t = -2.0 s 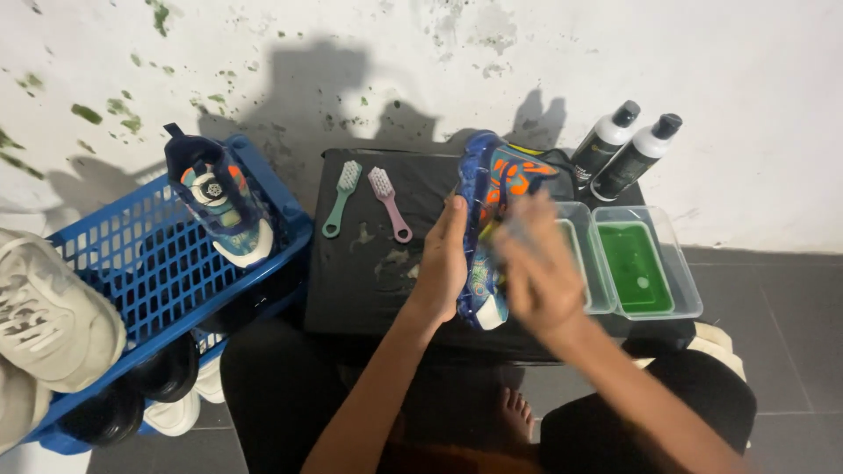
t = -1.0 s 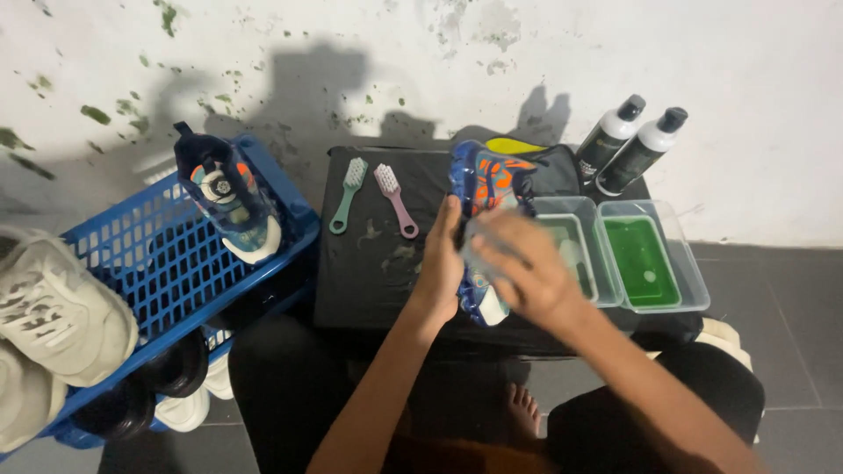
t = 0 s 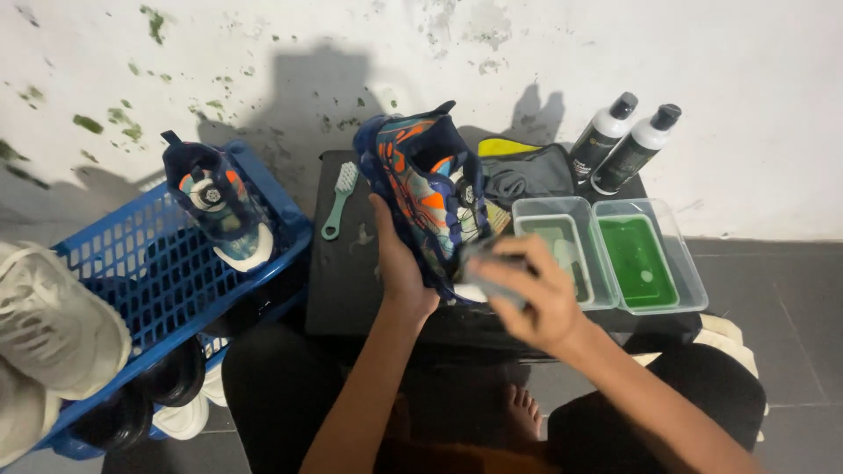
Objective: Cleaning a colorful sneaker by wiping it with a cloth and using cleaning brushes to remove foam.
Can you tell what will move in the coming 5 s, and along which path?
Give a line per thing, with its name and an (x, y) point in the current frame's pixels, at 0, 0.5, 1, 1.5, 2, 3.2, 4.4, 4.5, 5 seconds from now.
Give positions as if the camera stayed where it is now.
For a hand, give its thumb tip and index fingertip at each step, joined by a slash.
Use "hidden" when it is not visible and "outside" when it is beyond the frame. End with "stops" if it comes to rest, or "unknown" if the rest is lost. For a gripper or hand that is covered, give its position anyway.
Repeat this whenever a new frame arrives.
blue and orange sneaker: (429, 204) (438, 212) (475, 246) (494, 264) (488, 263) (497, 289) (492, 252) (494, 249) (473, 240)
gray and yellow cloth: (495, 269) (512, 267) (509, 292) (512, 299) (522, 291) (581, 214) (543, 246) (539, 243) (501, 278)
left hand: (369, 188)/(413, 169) (376, 179)/(428, 175) (466, 225)/(460, 187) (486, 245)/(480, 202) (485, 260)/(480, 204) (517, 304)/(513, 225) (481, 226)/(494, 213) (500, 235)/(495, 219) (448, 215)/(466, 216)
right hand: (489, 282)/(476, 258) (504, 276)/(494, 250) (488, 301)/(485, 275) (509, 308)/(494, 281) (510, 291)/(501, 266) (563, 206)/(563, 195) (530, 238)/(521, 213) (530, 236)/(522, 209) (482, 294)/(471, 273)

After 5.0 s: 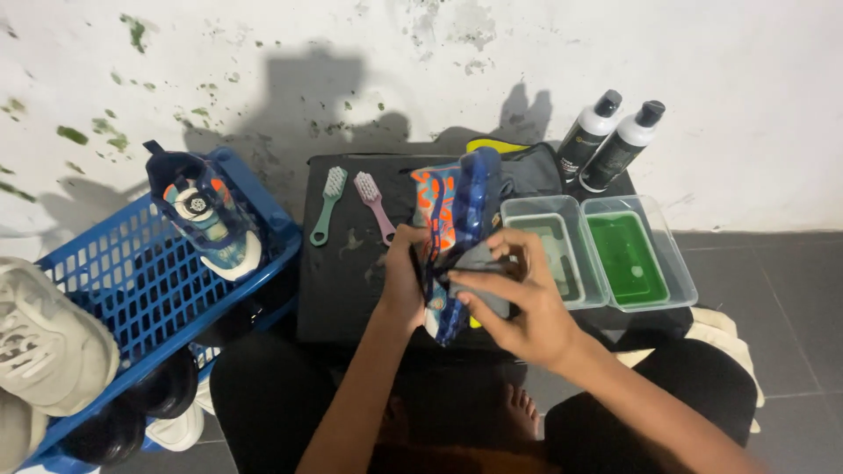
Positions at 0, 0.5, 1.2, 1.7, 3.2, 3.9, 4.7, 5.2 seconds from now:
blue and orange sneaker: (454, 240) (484, 267) (484, 274) (487, 274) (482, 265) (474, 263) (469, 256) (457, 247)
gray and yellow cloth: (481, 276) (545, 233) (527, 243) (550, 226) (482, 302) (476, 312) (481, 314) (517, 241)
left hand: (429, 215)/(447, 216) (463, 237)/(484, 238) (474, 258)/(486, 252) (479, 248)/(490, 245) (474, 242)/(487, 229) (445, 228)/(473, 217) (448, 226)/(476, 224) (400, 211)/(443, 204)
right hand: (463, 292)/(451, 272) (528, 232)/(525, 210) (507, 250)/(507, 235) (531, 217)/(529, 200) (470, 317)/(466, 300) (466, 337)/(452, 324) (451, 334)/(447, 333) (483, 275)/(515, 212)

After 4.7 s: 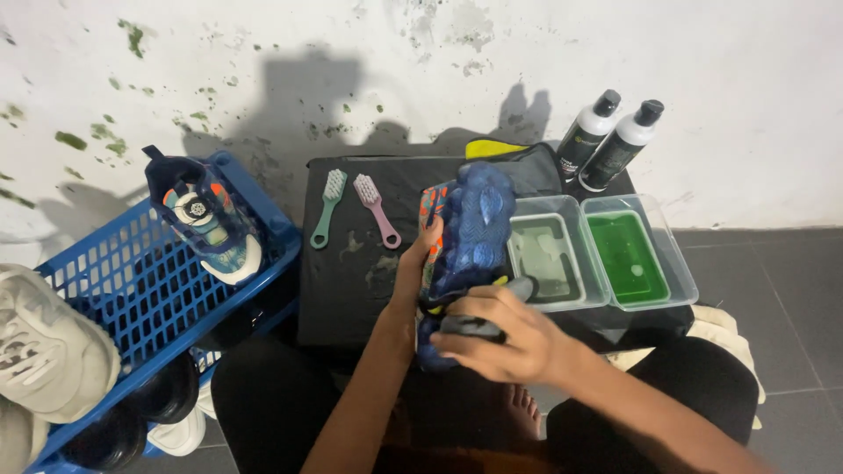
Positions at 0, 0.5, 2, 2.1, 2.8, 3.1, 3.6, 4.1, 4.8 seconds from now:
blue and orange sneaker: (466, 257) (453, 248) (491, 273) (491, 266) (493, 265) (502, 259) (507, 254) (508, 261) (475, 248)
gray and yellow cloth: (477, 316) (513, 242) (527, 232) (532, 224) (534, 195) (555, 181) (566, 185) (581, 193) (513, 242)
left hand: (444, 227)/(473, 225) (395, 213)/(438, 205) (492, 304)/(486, 213) (499, 308)/(479, 205) (492, 307)/(480, 207) (495, 312)/(485, 204) (492, 312)/(488, 205) (492, 316)/(487, 204) (482, 280)/(452, 190)
right hand: (447, 336)/(442, 336) (479, 276)/(510, 213) (515, 246)/(503, 220) (524, 239)/(513, 209) (529, 199)/(525, 179) (547, 191)/(540, 172) (551, 196)/(545, 199) (561, 194)/(568, 184) (502, 245)/(504, 220)

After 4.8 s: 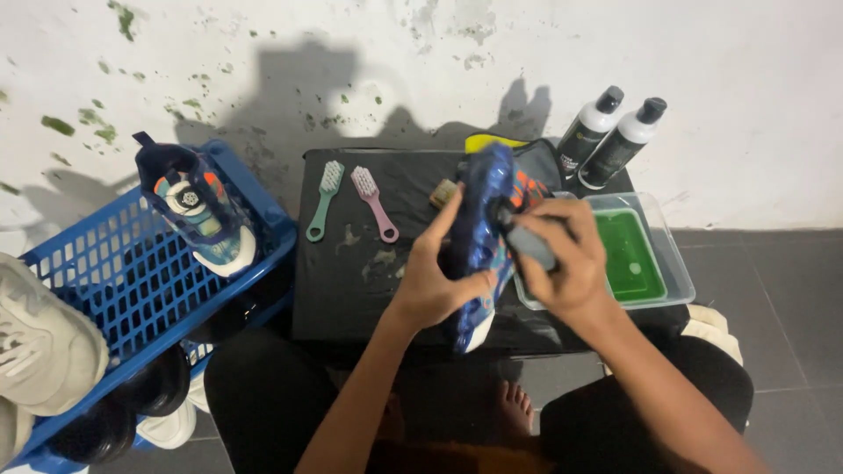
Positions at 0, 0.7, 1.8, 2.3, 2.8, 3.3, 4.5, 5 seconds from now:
blue and orange sneaker: (485, 242) (427, 198) (442, 216) (422, 223) (428, 228) (429, 231) (452, 276) (470, 307)
gray and yellow cloth: (524, 237) (469, 279) (634, 208) (507, 283) (528, 230) (526, 256) (497, 332) (554, 244)
left hand: (491, 275)/(462, 181) (439, 204)/(381, 174) (385, 209)/(419, 189) (337, 217)/(386, 182) (322, 210)/(378, 171) (344, 201)/(402, 175) (381, 216)/(440, 190) (446, 239)/(471, 200)
right hand: (514, 239)/(516, 214) (464, 300)/(455, 265) (703, 189)/(640, 163) (477, 295)/(483, 285) (527, 215)/(544, 211) (498, 259)/(511, 236) (478, 342)/(493, 308) (528, 238)/(542, 226)

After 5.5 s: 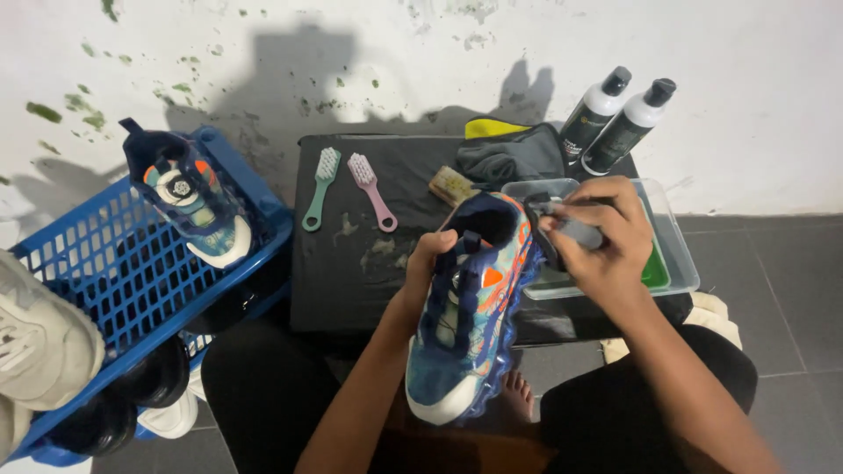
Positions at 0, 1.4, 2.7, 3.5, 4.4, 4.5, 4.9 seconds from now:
blue and orange sneaker: (470, 305) (460, 302) (435, 255) (433, 234) (464, 282) (479, 286) (474, 286)
gray and yellow cloth: (564, 229) (553, 238) (525, 259) (548, 250) (522, 243) (540, 217) (542, 240)
left hand: (443, 243)/(471, 226) (433, 228)/(460, 226) (393, 196)/(435, 173) (355, 191)/(399, 173) (431, 198)/(480, 201) (448, 199)/(493, 210) (449, 203)/(480, 214)
right hand: (542, 221)/(556, 212) (537, 222)/(536, 215) (507, 256)/(500, 246) (563, 210)/(540, 209) (500, 233)/(497, 223) (524, 204)/(523, 195) (516, 226)/(516, 223)

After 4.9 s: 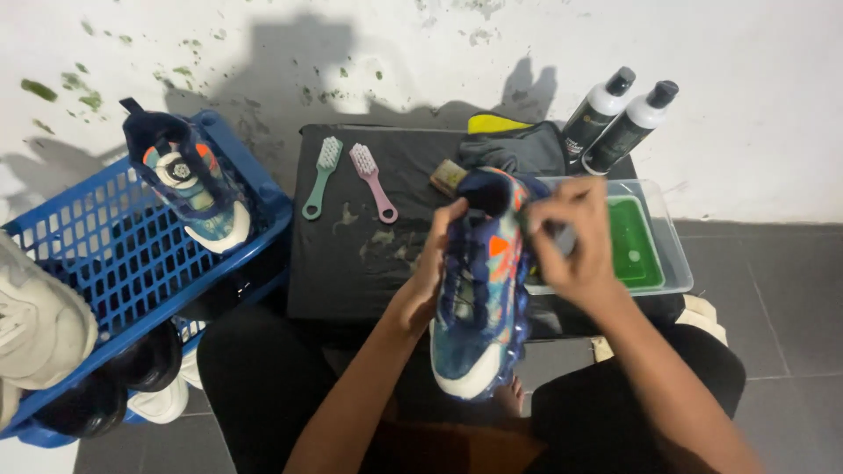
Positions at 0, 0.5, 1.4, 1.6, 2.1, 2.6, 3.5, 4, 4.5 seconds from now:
blue and orange sneaker: (481, 282) (475, 291) (506, 263) (487, 260) (495, 245) (494, 239) (498, 235) (445, 205) (429, 195)
gray and yellow cloth: (553, 237) (551, 250) (612, 205) (538, 245) (550, 253) (545, 252) (545, 190) (486, 223) (454, 263)
left hand: (459, 198)/(489, 210) (456, 212)/(481, 219) (524, 262)/(510, 181) (515, 250)/(504, 176) (507, 245)/(505, 173) (528, 263)/(515, 174) (509, 245)/(494, 167) (431, 199)/(430, 145) (427, 193)/(401, 156)
right hand: (527, 223)/(527, 220) (526, 236)/(525, 225) (680, 173)/(619, 137) (534, 237)/(529, 165) (532, 230)/(553, 201) (531, 248)/(536, 226) (539, 190)/(539, 153) (456, 273)/(441, 258) (436, 302)/(421, 278)

